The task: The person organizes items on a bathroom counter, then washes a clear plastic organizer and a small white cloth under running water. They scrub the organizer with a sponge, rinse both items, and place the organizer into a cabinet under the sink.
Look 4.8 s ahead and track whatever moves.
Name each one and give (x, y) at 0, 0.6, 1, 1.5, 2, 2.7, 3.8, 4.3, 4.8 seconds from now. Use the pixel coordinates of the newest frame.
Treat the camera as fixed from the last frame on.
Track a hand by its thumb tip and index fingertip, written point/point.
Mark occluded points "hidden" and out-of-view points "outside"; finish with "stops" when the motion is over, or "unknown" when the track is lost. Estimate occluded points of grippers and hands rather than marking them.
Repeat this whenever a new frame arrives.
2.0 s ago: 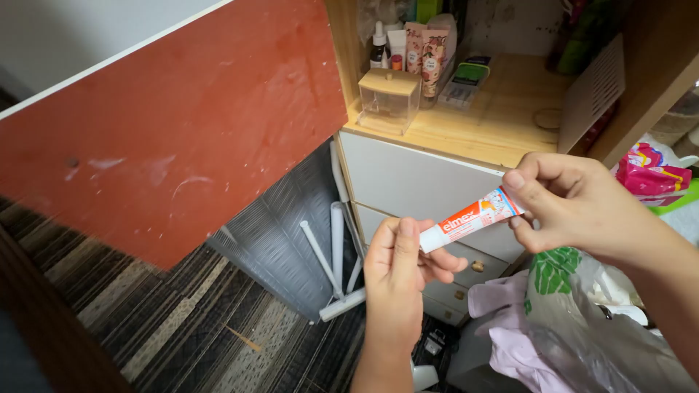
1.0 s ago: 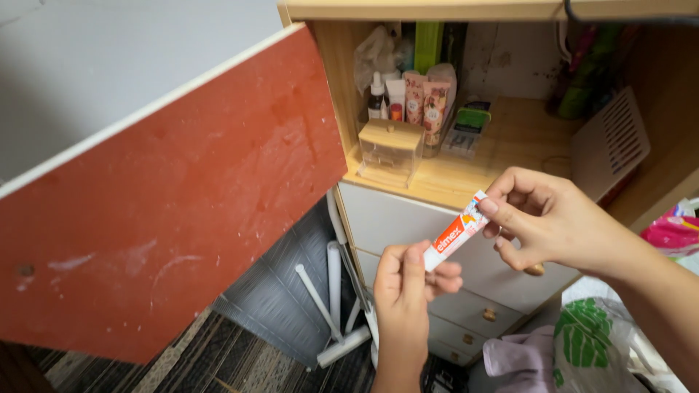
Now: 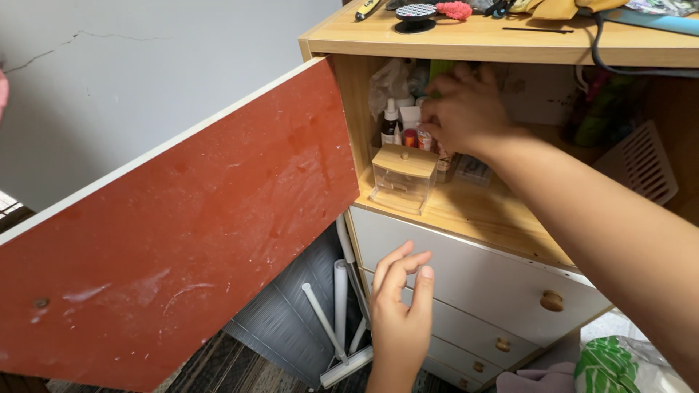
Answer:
left hand: (425, 273)/(426, 255) (422, 283)/(424, 268) (422, 284)/(422, 268) (451, 288)/(452, 273) (683, 355)/(694, 348) outside outside outside outside
right hand: (428, 135)/(429, 123) (428, 130)/(419, 116) (449, 136)/(435, 119) (446, 130)/(444, 121) outside outside outside outside outside

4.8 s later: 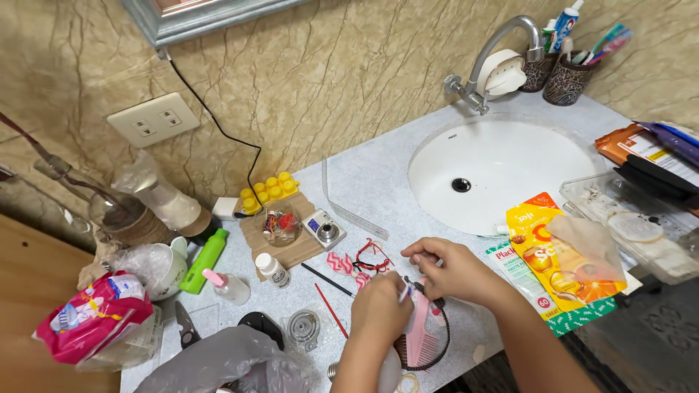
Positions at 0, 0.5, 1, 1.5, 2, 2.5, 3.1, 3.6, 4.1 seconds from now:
tiny red, white and blue tube: (405, 293) (299, 277) outside outside hidden hidden hidden hidden hidden
clear bottle with pink pump: (228, 287) (228, 287) (228, 287) (228, 287) (228, 287) (228, 287) (228, 287) (223, 291) (184, 323)
gray plastic bag of toiletries: (224, 368) (224, 368) (224, 368) (224, 368) (224, 368) (224, 368) outside outside (252, 357)
left hand: (406, 296)/(400, 290) (293, 301)/(291, 276) outside outside outside outside (260, 388)/(252, 372) (226, 386)/(226, 373) (191, 357)/(184, 311)
right hand: (415, 261)/(407, 260) (316, 267)/(315, 265) outside outside outside outside (271, 277)/(251, 255) (222, 289)/(214, 275) (180, 283)/(176, 271)

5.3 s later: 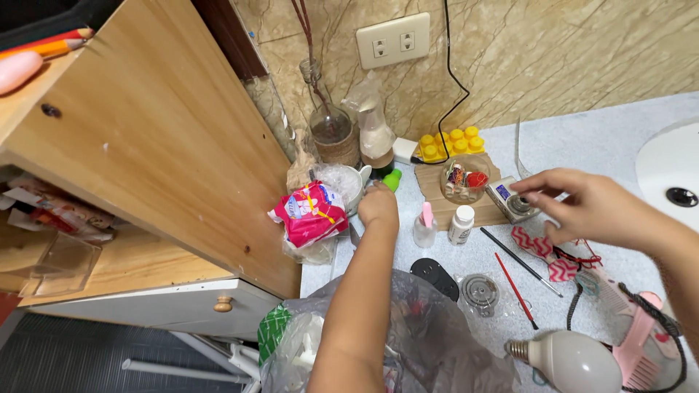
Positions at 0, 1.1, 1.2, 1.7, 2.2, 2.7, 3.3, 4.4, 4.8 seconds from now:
small lime green bottle: (389, 182) (61, 352) (22, 349) (15, 160) (81, 130) (84, 139) (61, 138) outside outside
pink floral cream tube: (68, 210) (68, 210) (68, 210) (68, 210) (68, 210) (68, 210) (68, 210) (44, 206) (60, 195)
left hand: (382, 193)/(372, 179) (118, 363)/(119, 306) (71, 367)/(64, 304) (8, 170)/(18, 157) (50, 133)/(46, 118) (66, 165)/(80, 149) (50, 163)/(32, 138) (38, 199)/(41, 175) (55, 176)/(50, 161)
right hand: (528, 201)/(518, 192) (122, 319)/(100, 270) (93, 312)/(84, 261) (20, 145)/(49, 121) (105, 128)/(98, 89) (110, 139)/(100, 101) (110, 165)/(87, 117) (27, 189)/(31, 180) (59, 170)/(64, 159)

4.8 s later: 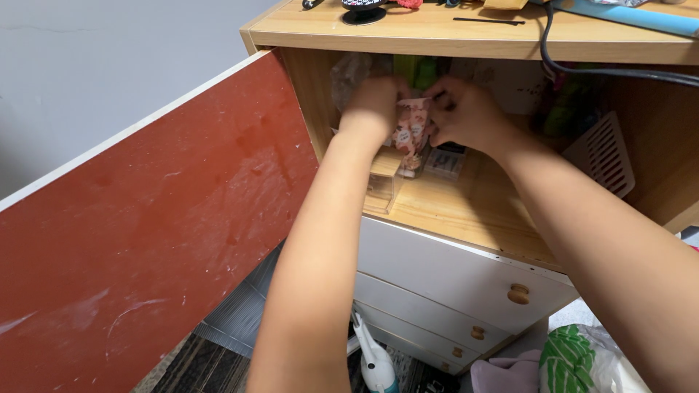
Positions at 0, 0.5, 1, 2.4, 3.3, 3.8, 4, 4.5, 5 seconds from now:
gray spiral disc in clear wrapper: hidden hidden hidden outside outside outside outside outside (673, 335)
pink floral cream tube: (388, 124) (396, 126) (400, 109) hidden hidden hidden hidden (346, 111) (346, 111)
left hand: (404, 114)/(407, 99) (407, 114)/(408, 101) (403, 115)/(408, 98) outside outside outside outside outside (678, 342)/(658, 320)
right hand: (427, 110)/(426, 102) (432, 119)/(425, 94) (439, 165)/(425, 104) outside outside outside outside outside (680, 326)/(672, 325)

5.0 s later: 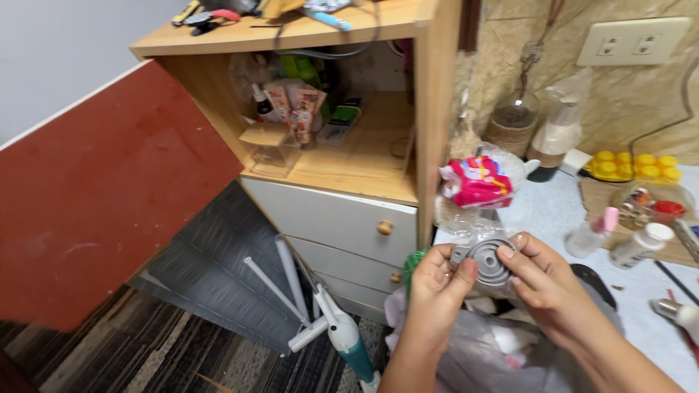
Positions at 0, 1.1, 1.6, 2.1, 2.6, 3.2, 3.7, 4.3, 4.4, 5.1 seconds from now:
gray spiral disc in clear wrapper: (488, 261) (364, 76) (350, 73) (372, 77) (374, 77) (369, 74) hidden hidden hidden hidden
gray plastic bag of toiletries: (502, 338) (502, 338) (502, 338) (502, 338) (502, 338) (502, 338) (502, 338) (502, 338) (502, 338) (469, 331)
pink floral cream tube: (306, 114) hidden (316, 112) (311, 110) (310, 106) (311, 103) (310, 99) (325, 108) stops
left hand: (472, 261)/(470, 248) (332, 103)/(332, 86) (314, 103)/(317, 94) (307, 100)/(313, 90) (302, 104)/(312, 85) (302, 104)/(310, 86) (300, 100)/(301, 77) (486, 252)/(493, 234) (522, 308)/(522, 262) (490, 347)/(504, 290)
right hand: (508, 258)/(505, 259) (364, 113)/(385, 73) (342, 109)/(343, 70) (381, 101)/(386, 62) (374, 95)/(381, 51) (372, 94)/(383, 55) (339, 142)/(346, 87) (592, 264)/(584, 251) (640, 292)/(629, 269) (542, 366)/(516, 337)

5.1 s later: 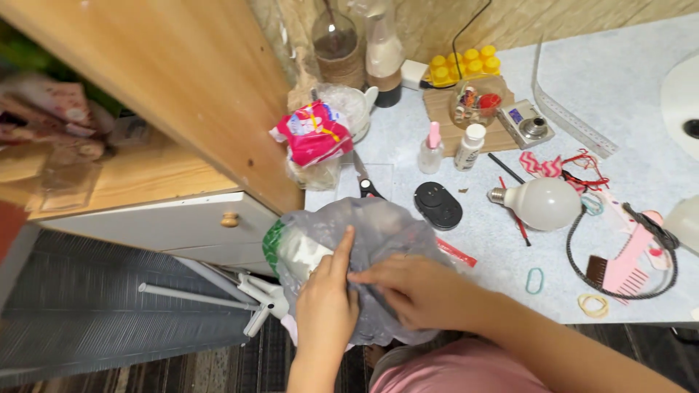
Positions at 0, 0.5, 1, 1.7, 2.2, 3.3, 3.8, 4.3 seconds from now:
white light bulb: (542, 203) (542, 203) (542, 203) (542, 203) (538, 187) (511, 223) (501, 219) (474, 228)
black oval case with gold rim: (438, 205) (434, 201) (458, 172) (464, 254) (445, 219) (489, 197) (452, 188) (450, 187)
gray plastic bag of toiletries: (360, 267) (383, 273) (379, 264) (379, 264) (379, 264) (379, 264) (379, 264) hidden
left hand: (348, 291)/(348, 232) (342, 275)/(348, 210) (385, 213)/(364, 170) (451, 257)/(452, 243) (461, 246)/(431, 200) (485, 234)/(485, 170) (460, 211)/(438, 170) (451, 194)/(436, 140)
right hand: (390, 290)/(362, 276) (445, 228)/(432, 174) (475, 177)/(469, 171) (504, 242)/(474, 200) (529, 215)/(546, 159) (488, 249)/(525, 206) (511, 260)/(542, 194) outside

